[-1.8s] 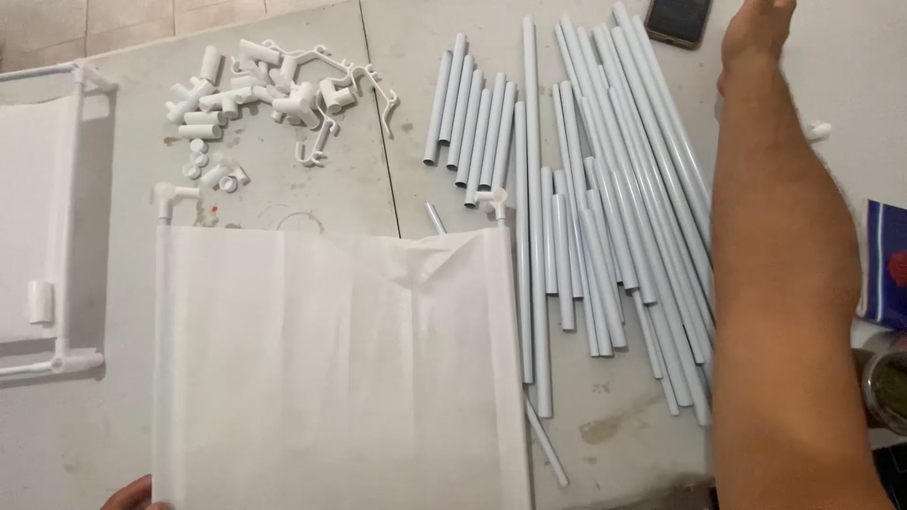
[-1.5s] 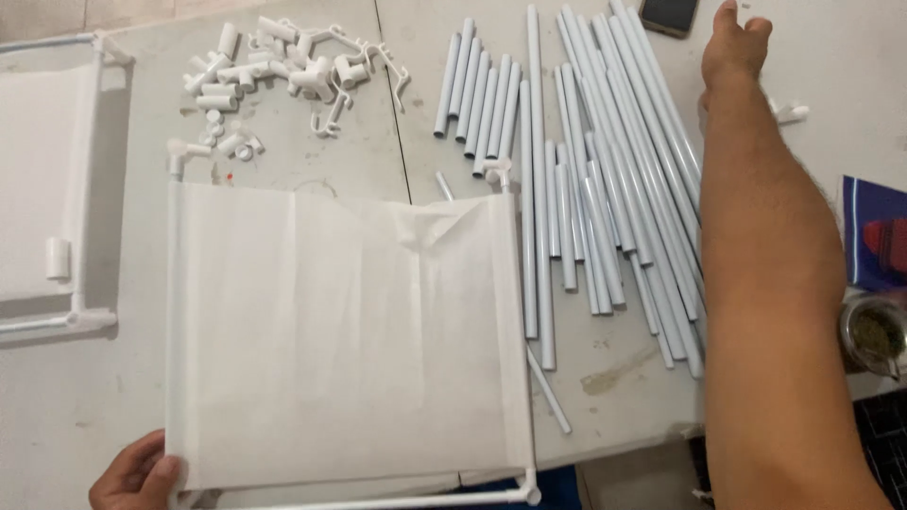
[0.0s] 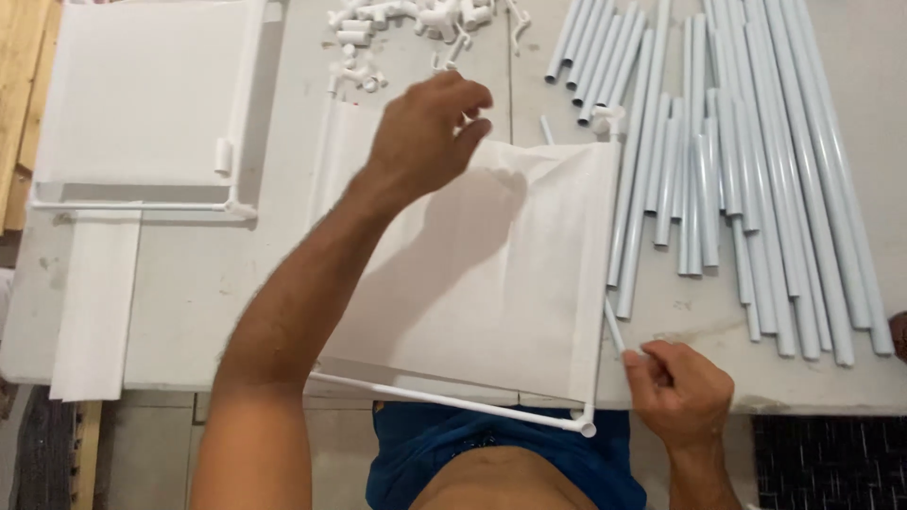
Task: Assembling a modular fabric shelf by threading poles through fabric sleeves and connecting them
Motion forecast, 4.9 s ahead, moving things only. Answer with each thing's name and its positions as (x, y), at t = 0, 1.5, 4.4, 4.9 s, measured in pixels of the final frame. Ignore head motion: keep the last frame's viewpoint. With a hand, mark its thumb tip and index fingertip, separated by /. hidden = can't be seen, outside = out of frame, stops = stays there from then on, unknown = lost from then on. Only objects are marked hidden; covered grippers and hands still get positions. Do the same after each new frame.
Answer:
white fabric shelf panel with pole frame: (468, 276) (502, 264) (291, 474) outside
thin white pole: (611, 319) (812, 354) (258, 79) outside
left hand: (478, 121)/(483, 108) (260, 298)/(279, 290) outside outside
right hand: (629, 350)/(643, 352) (853, 323)/(826, 321) unknown

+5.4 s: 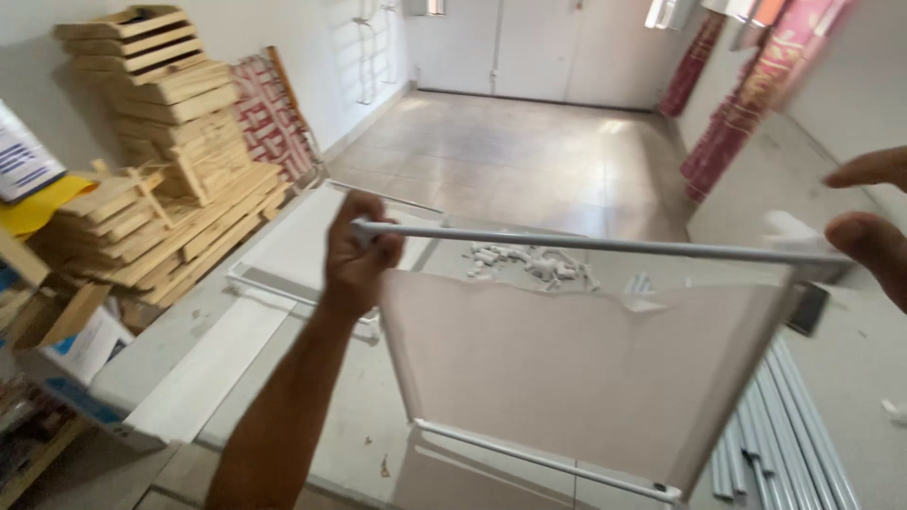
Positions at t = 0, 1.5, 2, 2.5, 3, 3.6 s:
white fabric shelf panel with pole frame: (567, 368) (589, 361) (578, 373) (577, 374) (592, 360) (616, 358)
thin white pole: (602, 244) (530, 240) (534, 228) (513, 241) (497, 249) (519, 242)
left hand: (397, 236)/(380, 227) (685, 277)/(728, 271) (719, 304)/(670, 294) (704, 285)/(668, 282) (667, 283)/(643, 282) (675, 304)/(686, 270)
right hand: (848, 228)/(809, 200) (733, 296)/(729, 248) (772, 268)/(701, 246) (774, 269)/(705, 253) (768, 287)/(715, 267) (793, 295)/(744, 276)

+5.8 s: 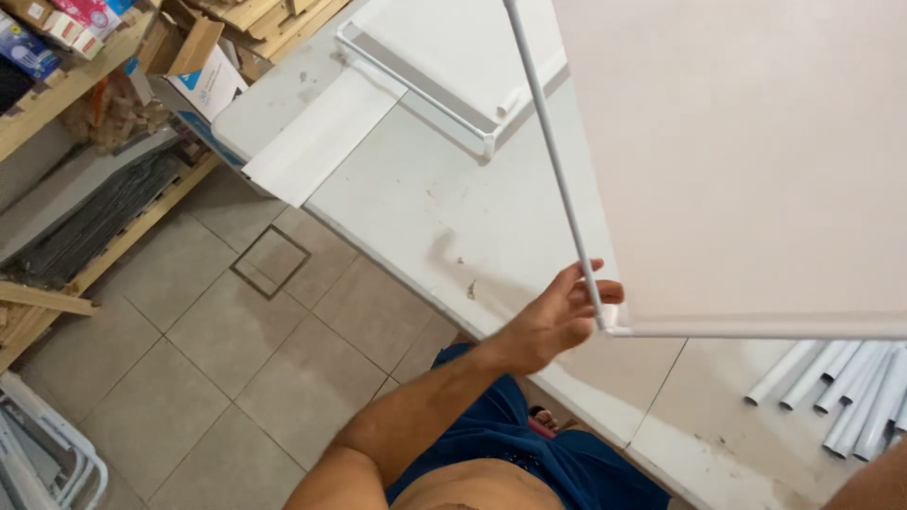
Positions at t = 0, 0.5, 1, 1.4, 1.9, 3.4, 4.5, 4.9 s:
white fabric shelf panel with pole frame: (737, 156) (459, 29) (474, 35) stops
thin white pole: (553, 163) (382, 42) (396, 47) (403, 89) stops
white fabric sheet with sleeves: (323, 135) (323, 135) (323, 135) (344, 110) (273, 83) (731, 280) (731, 278) (723, 275)
left hand: (588, 330)/(597, 261) (440, 80)/(436, 71) (453, 80)/(450, 104) (321, 142)/(278, 116) (308, 141)/(300, 136) (687, 285)/(724, 238) (694, 341)/(699, 279) (655, 301)/(695, 269)

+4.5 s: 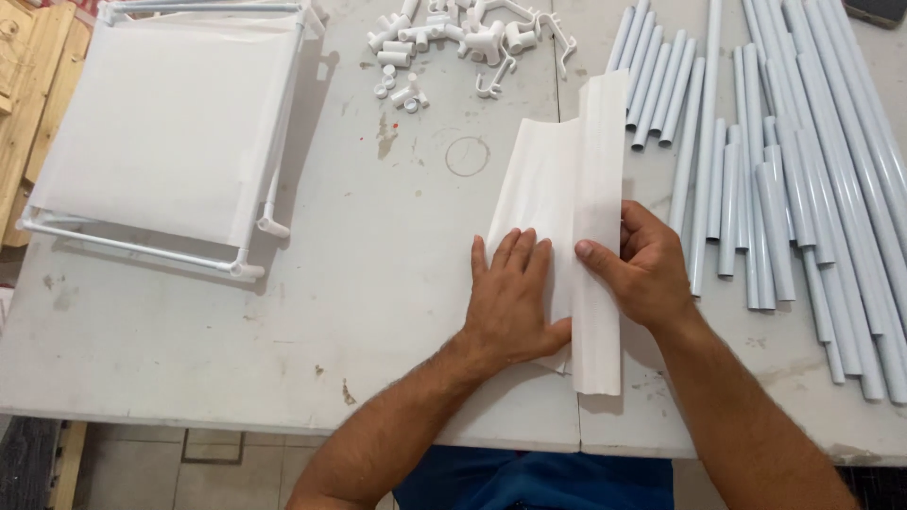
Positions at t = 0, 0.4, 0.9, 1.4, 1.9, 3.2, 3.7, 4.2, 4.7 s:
white fabric sheet with sleeves: (567, 234) (563, 231) (579, 148) (554, 223) (562, 336) (471, 299) stops
thin white pole: hidden hidden hidden hidden hidden (798, 179) (767, 172) (763, 202) (876, 381)
left hand: (576, 319)/(546, 246) (521, 297)/(535, 239) (385, 215)/(394, 218) (355, 209)/(348, 212) (403, 422)/(409, 430) (493, 388)/(478, 317) (496, 386)/(479, 319) (489, 390)/(480, 313) (569, 445)/(577, 408)
right hand: (581, 239)/(590, 215) (593, 241)/(600, 217) (736, 193)/(755, 202) (746, 188)/(756, 189) (697, 203)/(698, 162) (770, 244)/(783, 233) (754, 261)/(760, 255) (810, 294)/(803, 298) (851, 421)/(816, 382)

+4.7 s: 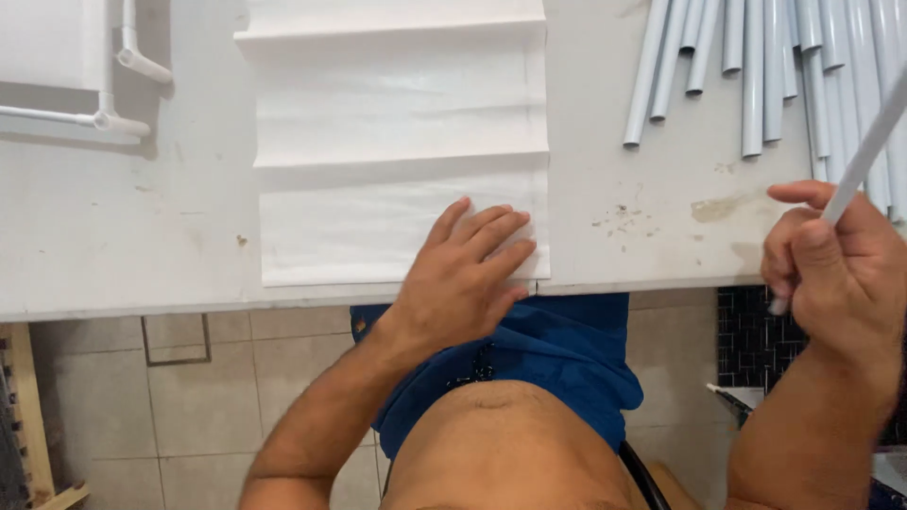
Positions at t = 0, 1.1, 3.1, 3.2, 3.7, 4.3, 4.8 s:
white fabric sheet with sleeves: (401, 127) (406, 137) (383, 141) (394, 136) (436, 90) stops
thin white pole: (867, 149) (648, 312) (472, 249) (464, 249) (423, 264) stops
left hand: (522, 288)/(530, 249) (538, 281)/(525, 260) (518, 245)/(523, 251) (528, 247)/(532, 255) (567, 258)/(557, 236) (555, 257)/(546, 244) (553, 257)/(544, 242)
right hand: (814, 219)/(780, 192) (737, 347)/(724, 332) (614, 244)/(604, 232) (612, 245)/(597, 233) (624, 247)/(625, 229) (742, 75)/(815, 15) (716, 142)/(744, 93)

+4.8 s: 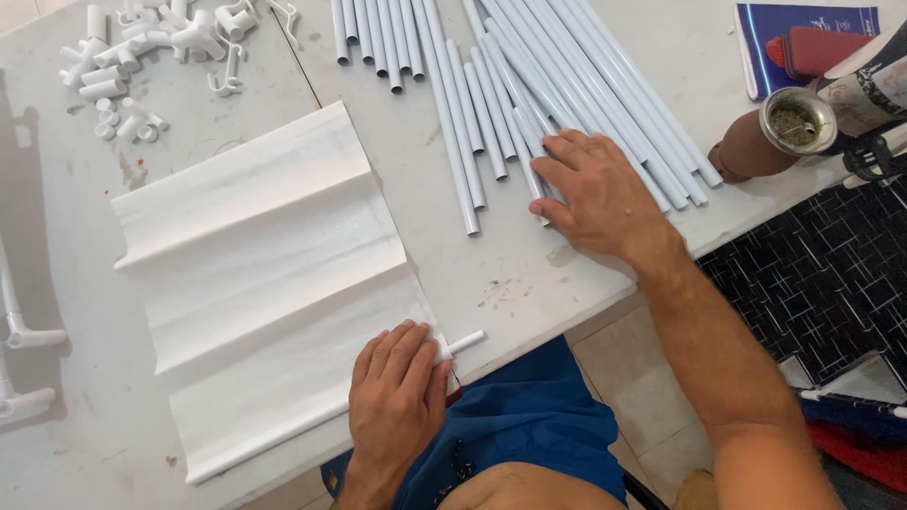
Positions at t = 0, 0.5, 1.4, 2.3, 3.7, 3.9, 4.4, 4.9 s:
white fabric sheet with sleeves: (276, 283) (276, 283) (276, 283) (285, 296) (313, 267) (314, 269) stops
thin white pole: hidden (554, 89) (589, 95) (459, 65) (528, 95) stops
left hand: (446, 358)/(436, 347) (446, 359)/(434, 348) (446, 371)/(438, 363) (315, 148)/(303, 111) (323, 118)/(332, 105) (322, 117)/(331, 106) (322, 121)/(335, 112) (320, 125)/(327, 108)
right hand: (538, 208)/(537, 168) (594, 162)/(605, 157) (647, 101)/(641, 111) (504, 87)/(479, 64) (511, 97)/(510, 95) stops

